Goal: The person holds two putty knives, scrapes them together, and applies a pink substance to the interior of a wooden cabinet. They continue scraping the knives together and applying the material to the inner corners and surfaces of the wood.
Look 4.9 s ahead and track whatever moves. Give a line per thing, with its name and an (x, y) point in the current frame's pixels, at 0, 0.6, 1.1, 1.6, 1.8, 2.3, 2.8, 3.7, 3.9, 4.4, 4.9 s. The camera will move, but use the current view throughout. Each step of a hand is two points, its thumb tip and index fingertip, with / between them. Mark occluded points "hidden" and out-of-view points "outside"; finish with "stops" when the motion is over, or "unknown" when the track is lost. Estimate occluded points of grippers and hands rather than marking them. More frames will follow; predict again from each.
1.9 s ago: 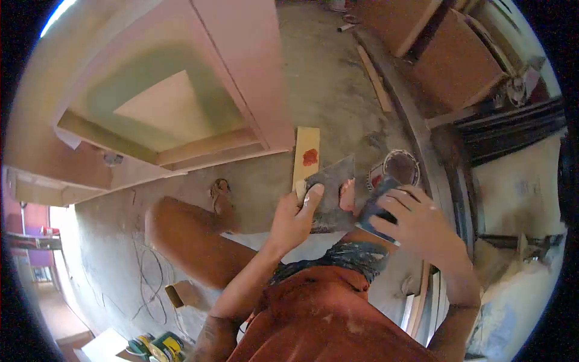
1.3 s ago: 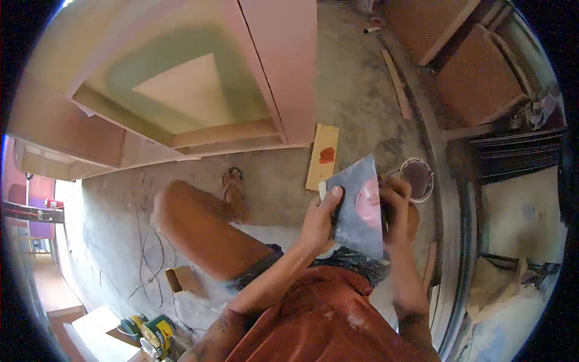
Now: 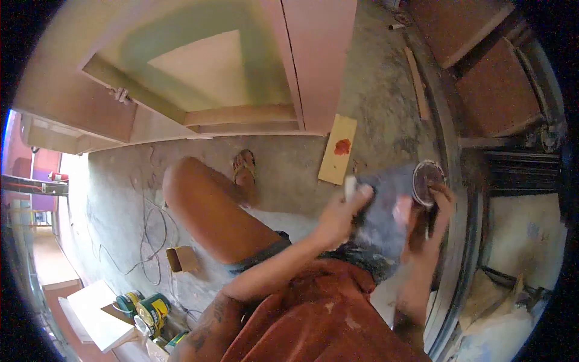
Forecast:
wide steel putty knife with a blob of pink filler: (380, 210) (365, 192) (366, 198) (361, 172) (379, 182) (375, 201) (375, 205) (370, 203) (382, 215) (375, 207) (378, 202)
dark-bladed putty knife with pale handle: (428, 215) (399, 205) (390, 233) (406, 222) (402, 202) (399, 233) (412, 227) (394, 232) (403, 220) (419, 195) (406, 229)
left hand: (366, 189)/(368, 201) (355, 187)/(352, 202) (351, 177)/(363, 182) (338, 166)/(344, 168) (365, 190)/(361, 192) (362, 181)/(373, 186) (369, 194)/(362, 204) (361, 182)/(372, 189) (358, 182)/(365, 190) (368, 205)/(362, 199) (363, 181)/(375, 187)
right hand: (419, 200)/(423, 188) (414, 235)/(404, 218) (391, 242)/(398, 222) (423, 224)/(418, 216) (417, 210)/(413, 207) (384, 234)/(401, 217) (416, 247)/(409, 230) (380, 233)/(391, 211) (400, 206)/(414, 187) (424, 206)/(438, 198) (393, 222)/(417, 207)

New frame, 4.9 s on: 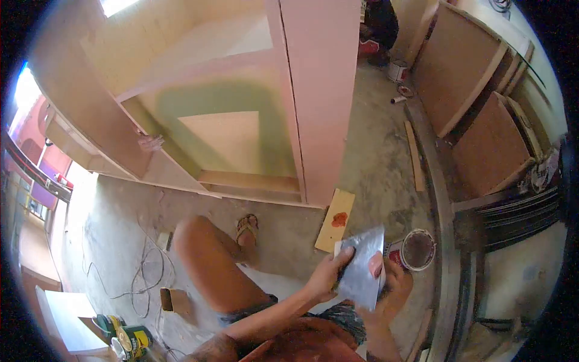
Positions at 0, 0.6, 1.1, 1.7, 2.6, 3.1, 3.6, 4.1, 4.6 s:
wide steel putty knife with a blob of pink filler: (362, 266) (333, 273) (341, 274) (277, 276) (270, 266) (258, 247) (229, 263) (220, 265) (227, 265)
dark-bladed putty knife with pale handle: (385, 288) (381, 279) (316, 215) (267, 164) (256, 167) (245, 166) (224, 167) (199, 177) (192, 182)
left hand: (350, 249)/(361, 254) (322, 261)/(332, 268) (325, 265)/(331, 270) (276, 254)/(289, 265) (268, 248)/(281, 258) (248, 230)/(261, 237) (213, 253)/(227, 253) (205, 256)/(220, 256) (213, 257)/(225, 259)
right hand: (373, 282)/(393, 269) (381, 264)/(377, 262) (351, 272)/(355, 263) (274, 172)/(275, 172) (261, 173)/(264, 172) (250, 174)/(251, 172) (227, 172)/(230, 172) (197, 174)/(197, 174) (191, 182)/(196, 179)

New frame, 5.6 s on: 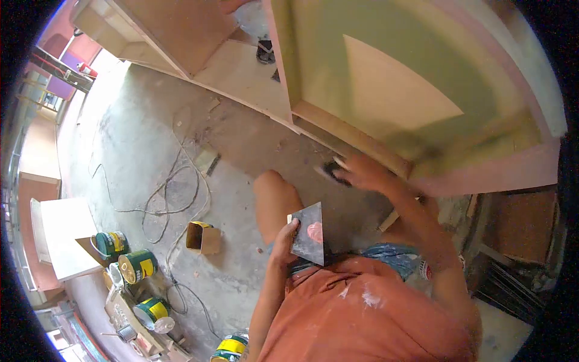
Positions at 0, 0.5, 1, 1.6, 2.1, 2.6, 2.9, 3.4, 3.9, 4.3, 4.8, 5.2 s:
wide steel putty knife with a blob of pink filler: (308, 233) (321, 216) (349, 188) (368, 213) (369, 211) (364, 209) (365, 206) (364, 205) (353, 186) (348, 201) (332, 208) (332, 203)
dark-bladed putty knife with pale handle: (335, 171) (363, 193) (395, 220) (405, 259) (422, 226) (411, 216) (402, 208) (382, 246) (417, 220) (420, 212) (357, 134) (360, 134)
left hand: (295, 220)/(308, 221) (304, 205)/(316, 205) (329, 194)/(335, 195) (353, 205)/(369, 208) (357, 207)/(360, 212) (354, 210)/(350, 220) (357, 208)/(355, 216) (350, 205)/(367, 205) (335, 199)/(334, 190) (338, 218)/(350, 201) (314, 208)/(318, 216) (318, 203)/(327, 209)
right hand: (340, 176)/(345, 171) (419, 275)/(416, 267) (403, 223)/(404, 211) (404, 256)/(414, 242) (421, 249)/(412, 239) (412, 245)/(403, 230) (411, 242)/(403, 228) (385, 259)/(384, 249) (431, 223)/(430, 215) (432, 209)/(423, 197) (363, 140)/(365, 138) (364, 144)/(364, 143)

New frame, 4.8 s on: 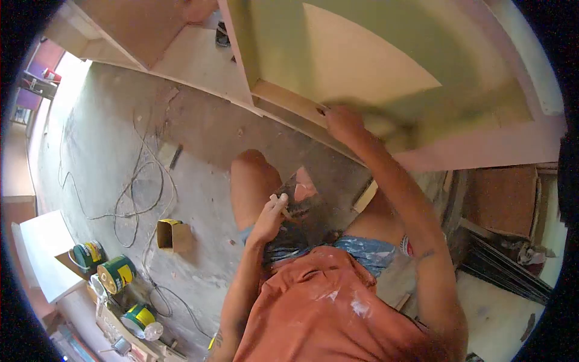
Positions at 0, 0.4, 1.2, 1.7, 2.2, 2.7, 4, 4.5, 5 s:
wide steel putty knife with a blob of pink filler: (301, 193) (300, 188) (302, 184) (302, 180) (296, 174) (299, 176) (328, 200) (324, 181) (302, 187)
dark-bladed putty knife with pale handle: (323, 111) (327, 111) (326, 110) (335, 110) (331, 122) (374, 126) (354, 189) (399, 191) (392, 147)
left hand: (281, 195)/(287, 203) (284, 189)/(296, 195) (283, 185)/(296, 190) (285, 175)/(298, 177) (280, 172)/(295, 171) (285, 168)/(297, 164) (313, 183)/(327, 180) (311, 204)/(320, 190) (300, 202)/(304, 185)
right hand: (331, 118)/(332, 115) (331, 121)/(332, 121) (329, 118)/(333, 115) (330, 115)/(341, 117) (340, 125)/(336, 119) (377, 140)/(378, 136) (351, 205)/(358, 179) (414, 197)/(399, 187) (395, 153)/(395, 148)

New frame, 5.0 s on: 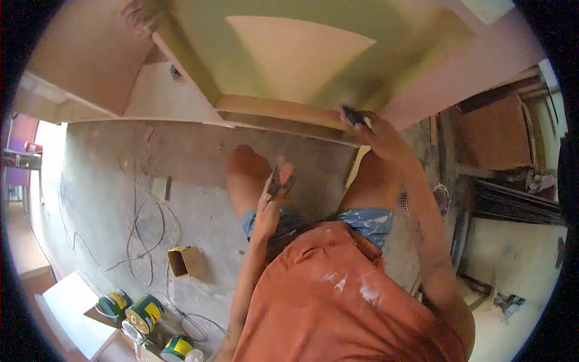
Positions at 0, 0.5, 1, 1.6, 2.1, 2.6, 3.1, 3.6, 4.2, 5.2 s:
wide steel putty knife with a blob of pink filler: (280, 179) (278, 183) (282, 179) (297, 182) (308, 180) (279, 169) (266, 199) (264, 205) (254, 205) (261, 178)
dark-bladed putty knife with pale handle: (355, 117) (329, 117) (335, 107) (369, 115) (348, 151) (312, 168) (241, 102) (222, 105) (222, 103) (339, 149)
left hand: (282, 194)/(281, 177) (275, 196)/(271, 198) (283, 196)/(282, 189) (277, 175)/(291, 168) (279, 178)/(289, 170) (283, 174)/(279, 150) (263, 213)/(268, 220) (262, 225)/(262, 224) (249, 217)/(256, 211) (252, 188)/(264, 176)
right hand: (358, 121)/(358, 116) (334, 128)/(339, 127) (343, 118)/(345, 118) (362, 133)/(363, 122) (341, 176)/(343, 158) (325, 163)/(312, 155) (245, 104)/(251, 101) (227, 110)/(233, 104) (228, 104)/(234, 98) (344, 157)/(339, 152)

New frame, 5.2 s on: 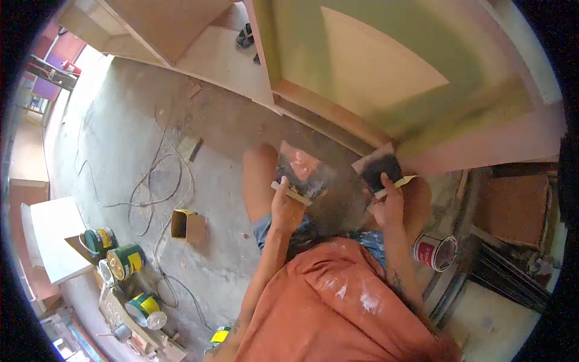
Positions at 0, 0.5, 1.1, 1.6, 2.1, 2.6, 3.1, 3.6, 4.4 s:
wide steel putty knife with a blob of pink filler: (300, 172) (322, 194) (320, 212) (296, 195) (293, 200) (290, 207) (293, 203) (287, 204) (283, 212)
dark-bladed putty knife with pale handle: (380, 170) (364, 170) (311, 143) (288, 116) (287, 108) (291, 112) (292, 106) (324, 138) (342, 140)
left hand: (289, 178)/(303, 171) (320, 199)/(325, 176) (305, 215)/(326, 216) (270, 207)/(276, 206) (272, 210)/(284, 215) (268, 216)/(286, 215) (269, 207)/(289, 208) (267, 213)/(274, 217) (264, 215)/(284, 217)
right hand: (383, 179)/(378, 173) (374, 178)/(367, 172) (306, 154)/(311, 146) (289, 115)/(288, 113) (290, 107)/(289, 105) (293, 114)/(294, 110) (283, 111)/(288, 106) (322, 139)/(324, 136) (344, 141)/(347, 136)

